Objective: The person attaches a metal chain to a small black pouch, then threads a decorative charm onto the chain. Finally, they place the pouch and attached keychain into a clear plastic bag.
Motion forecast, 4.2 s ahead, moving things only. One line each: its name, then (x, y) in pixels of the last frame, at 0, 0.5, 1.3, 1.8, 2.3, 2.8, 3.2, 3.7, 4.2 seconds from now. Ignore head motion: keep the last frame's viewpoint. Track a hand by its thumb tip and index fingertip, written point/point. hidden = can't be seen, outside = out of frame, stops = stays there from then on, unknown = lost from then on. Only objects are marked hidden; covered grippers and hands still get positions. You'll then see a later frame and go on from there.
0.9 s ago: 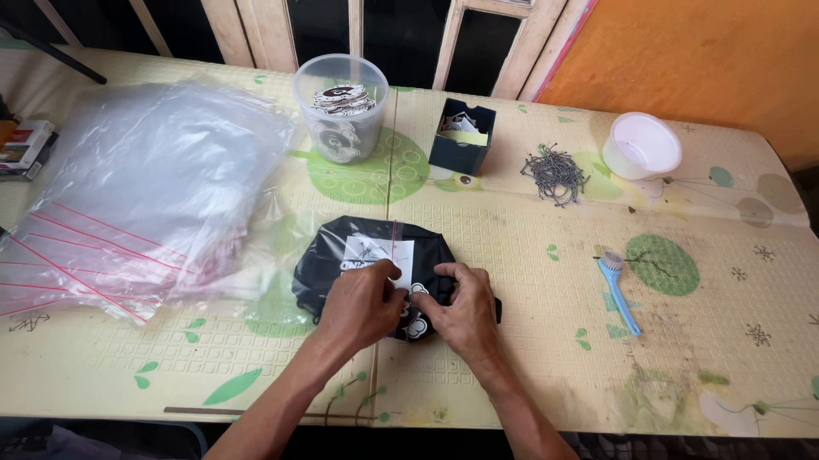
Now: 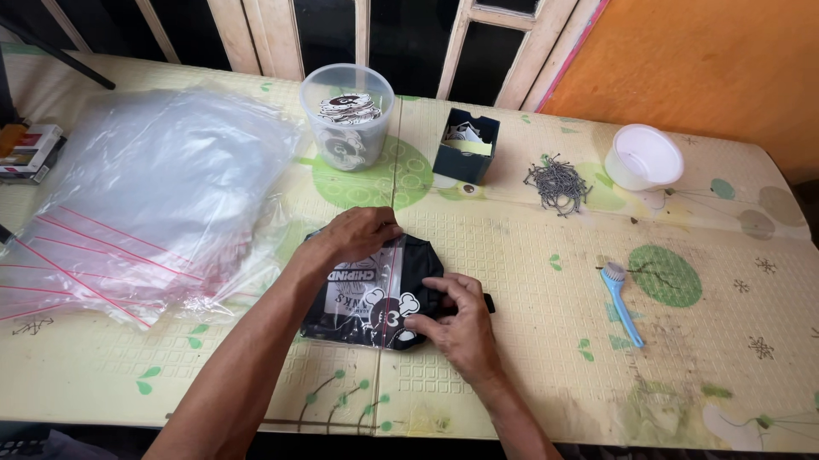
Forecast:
black pouch with white card and stickers: (377, 291) (348, 286) (401, 280) (406, 281) (406, 284) (400, 276) stops
clear zip bag with red seal: (335, 289) (331, 279) (379, 273) (384, 282) (391, 284) (388, 277) (386, 275) stops
left hand: (401, 229)/(389, 236) (420, 236)/(415, 237) (354, 212)/(336, 189) (329, 278)/(311, 260) (329, 294)/(306, 268) (329, 299)/(311, 268) (326, 297)/(310, 270) (324, 303)/(312, 274) (324, 303)/(315, 276)
right hand: (406, 323)/(422, 282) (409, 300)/(426, 281) (456, 282)/(463, 280) (471, 278)/(491, 290) (488, 299)/(492, 304) (462, 281)/(462, 274) (448, 271)/(446, 261) stops

